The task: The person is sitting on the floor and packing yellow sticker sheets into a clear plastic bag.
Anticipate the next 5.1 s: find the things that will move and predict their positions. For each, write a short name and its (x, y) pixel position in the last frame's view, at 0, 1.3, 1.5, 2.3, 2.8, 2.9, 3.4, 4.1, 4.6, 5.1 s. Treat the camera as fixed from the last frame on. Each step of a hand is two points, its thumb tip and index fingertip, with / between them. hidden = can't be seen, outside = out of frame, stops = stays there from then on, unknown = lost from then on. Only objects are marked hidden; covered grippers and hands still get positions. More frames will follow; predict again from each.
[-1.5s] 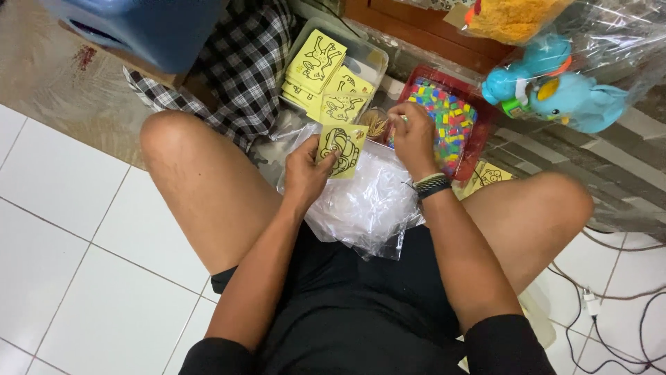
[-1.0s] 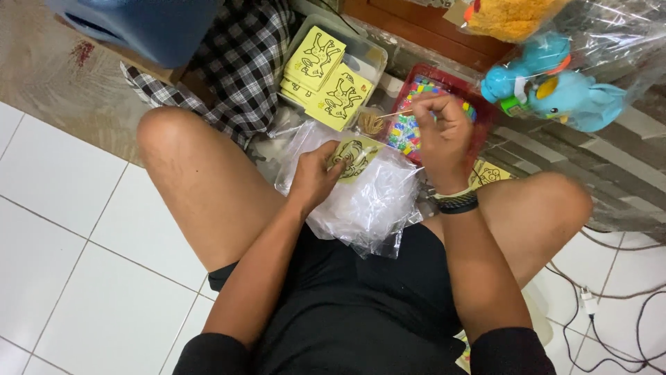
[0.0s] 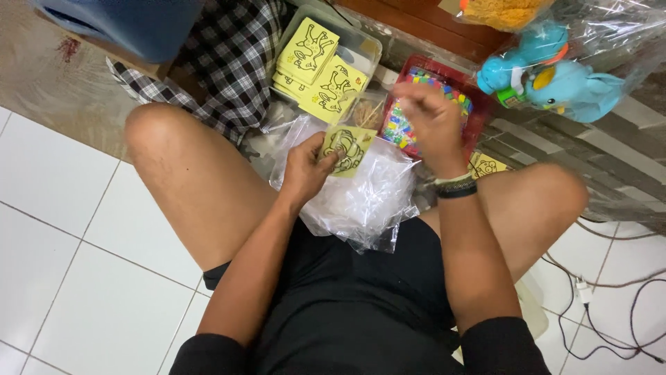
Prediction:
strip of colored sand packets: hidden (418, 135) (441, 113) (382, 128) (368, 144) (369, 144) (365, 151) (344, 171) (344, 175) (335, 169)
left hand: (339, 158)/(341, 146) (335, 151)/(331, 141) (336, 152)/(334, 141) (344, 161)/(348, 150) (345, 162)/(348, 151) (346, 160)/(348, 149) (354, 160)/(351, 151) (340, 145)/(342, 148) (348, 152)/(347, 129) (339, 145)/(336, 124)
right hand: (397, 104)/(394, 97) (427, 125)/(434, 119) (443, 108)/(444, 101) (382, 124)/(383, 116) (369, 132)/(371, 114) (397, 109)/(395, 92) (381, 127)/(380, 108) (367, 133)/(370, 143) (374, 127)/(378, 144) (362, 144)/(359, 125)

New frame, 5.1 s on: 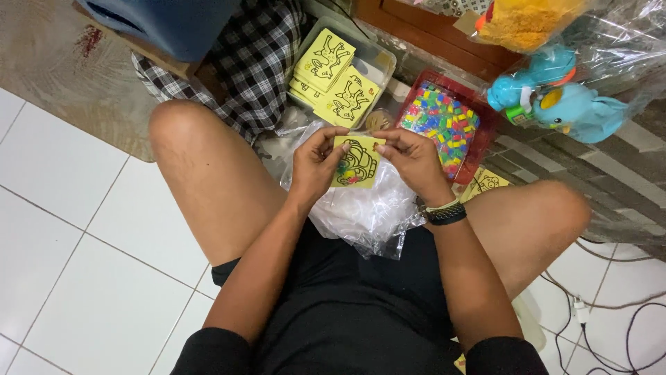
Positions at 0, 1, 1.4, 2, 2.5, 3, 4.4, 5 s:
yellow cartoon sticker sheet in a clear sleeve: (356, 161) (358, 158) (359, 162) (369, 156) (368, 150) (656, 244) hidden hidden
strip of colored sand packets: (348, 172) (350, 171) (352, 172) (361, 169) (361, 164) (659, 235) hidden hidden
left hand: (353, 148)/(352, 128) (351, 144)/(348, 127) (350, 150)/(349, 138) (355, 151)/(352, 145) (344, 144)/(339, 141) (366, 152)/(367, 151) (353, 167)/(353, 158) (354, 193)/(357, 157)
right hand: (375, 149)/(374, 130) (378, 144)/(385, 112) (378, 147)/(376, 139) (388, 134)/(389, 132) (384, 147)/(390, 140) outside (494, 305)/(510, 305) (451, 119)/(449, 116)

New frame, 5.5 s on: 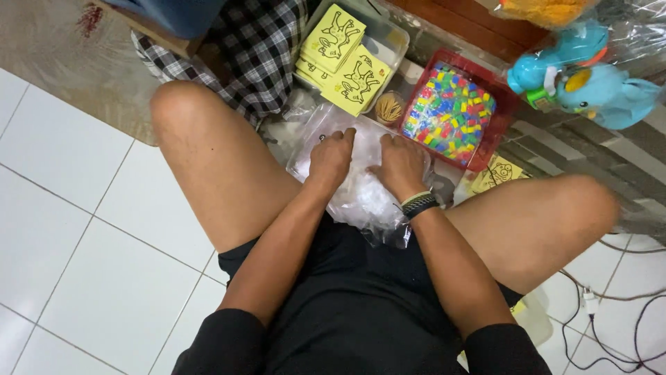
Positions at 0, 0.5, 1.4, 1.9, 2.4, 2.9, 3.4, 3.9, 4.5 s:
yellow deer sticker sheet: (358, 79) (358, 79) (358, 79) (358, 79) (358, 79) (358, 79) (358, 79) (337, 79) (340, 87)
small clear plastic sleeve: hidden (358, 147) (378, 146) (380, 137) (381, 141) (353, 121) (266, 71) stops
left hand: (346, 161)/(350, 132) (346, 151)/(353, 147) (377, 161)/(378, 142) (372, 154)/(373, 140) (369, 148)/(369, 141) (331, 121)/(333, 110) (276, 97)/(275, 88) stops
right hand: (370, 169)/(384, 146) (356, 161)/(364, 117) (388, 145)/(389, 139) (393, 130)/(399, 118) (395, 119)/(409, 99) (402, 108)/(404, 100) (335, 114)/(318, 80) (329, 121)/(329, 104) (318, 124)/(320, 87)

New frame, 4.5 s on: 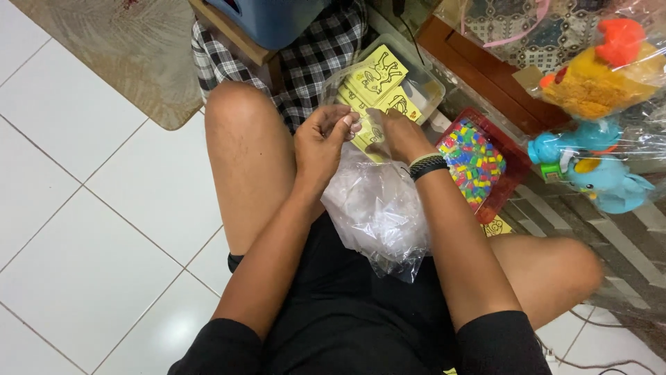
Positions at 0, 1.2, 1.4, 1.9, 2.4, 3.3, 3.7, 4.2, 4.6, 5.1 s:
yellow deer sticker sheet: (387, 118) (381, 121) (380, 120) (382, 119) (382, 120) (461, 147) (479, 147) (440, 150) (445, 150) (439, 157)
small clear plastic sleeve: (347, 92) (349, 92) (349, 92) (350, 92) (350, 93) (384, 156) (408, 190) (415, 195) (410, 192) (410, 193)
left hand: (349, 119)/(349, 109) (350, 120)/(349, 109) (350, 120)/(349, 110) (351, 121)/(351, 110) (352, 121)/(351, 111) (384, 151)/(386, 141) (411, 184)/(411, 175) (415, 191)/(418, 181) stops
right hand: (365, 150)/(375, 116) (374, 130)/(369, 117) (376, 127)/(369, 118) (384, 119)/(370, 113) (384, 121)/(372, 120) (504, 155)/(514, 156) (537, 159)/(543, 167) (499, 157)/(505, 163) (503, 154)/(505, 155) (497, 156)/(497, 153)

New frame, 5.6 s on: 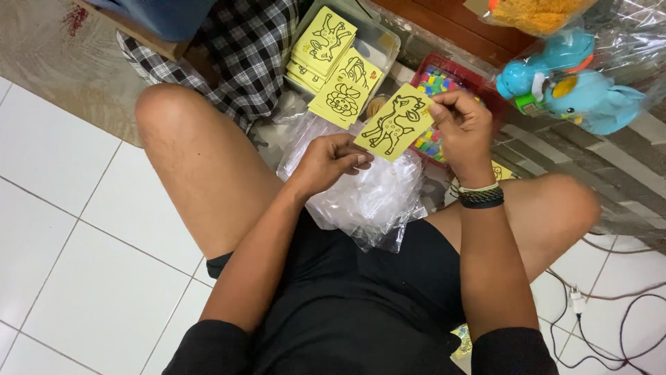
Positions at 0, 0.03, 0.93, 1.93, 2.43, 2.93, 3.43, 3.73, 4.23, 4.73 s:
yellow deer sticker sheet: (396, 123) (396, 123) (351, 168) (350, 140) (356, 140) (367, 146) (366, 151) (358, 137) (333, 118) (330, 122)
small clear plastic sleeve: (362, 167) (362, 167) (354, 162) (353, 132) (358, 136) (369, 144) (368, 148) (361, 133) (335, 111) (332, 115)
strip of colored sand packets: hidden hidden hidden (426, 130) (454, 103) (398, 134) (377, 146) (370, 137) (348, 111) (349, 114)
left hand: (362, 159)/(366, 150) (362, 160)/(366, 150) (359, 154)/(361, 142) (350, 145)/(346, 139) (348, 148)/(347, 142) (352, 156)/(356, 146) (359, 160)/(362, 150) (354, 146)/(353, 136) (333, 128)/(329, 125) (333, 129)/(330, 127)
right hand: (432, 104)/(431, 103) (430, 105)/(430, 104) (373, 156)/(374, 144) (433, 126)/(433, 126) (459, 94)/(462, 88) (410, 127)/(403, 127) (387, 140)/(387, 132) (408, 110)/(404, 104) (375, 132)/(378, 117) (377, 122)/(375, 119)

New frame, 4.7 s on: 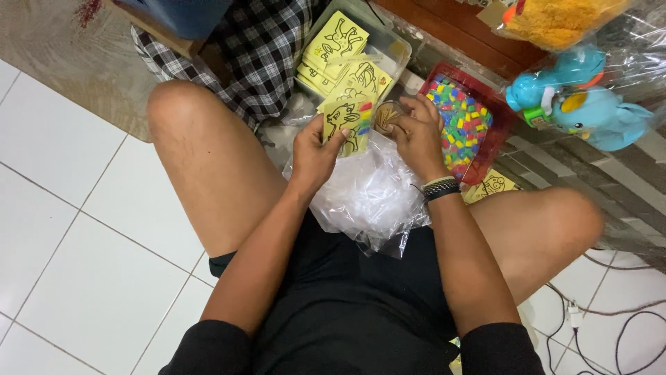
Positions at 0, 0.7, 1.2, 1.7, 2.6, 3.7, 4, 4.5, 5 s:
yellow deer sticker sheet: (346, 126) (347, 128) (349, 129) (354, 133) (377, 151) (376, 160) (368, 153) (370, 154) (379, 156)
small clear plastic sleeve: (348, 119) (349, 121) (351, 122) (357, 127) (380, 144) (379, 152) (372, 146) (370, 154) (379, 156)
strip of colored sand packets: (364, 119) (365, 121) (367, 122) (369, 128) (392, 151) (368, 177) (363, 174) (362, 171) (376, 178)
thin wooden stick: hidden (398, 122) (400, 121) (426, 103) hidden hidden hidden hidden hidden
left hand: (348, 133)/(344, 131) (348, 135)/(345, 133) (350, 135)/(347, 133) (352, 139)/(351, 133) (374, 158)/(371, 153) (368, 148)/(372, 126) (357, 139)/(367, 135) (363, 141)/(367, 125) (361, 142)/(360, 139)
right hand: (388, 128)/(387, 125) (390, 119)/(393, 120) (395, 118)/(394, 120) (443, 92)/(443, 96) (409, 120)/(406, 110) (407, 116)/(395, 131) (394, 135)/(405, 106) (390, 142)/(391, 127) (402, 134)/(404, 129)

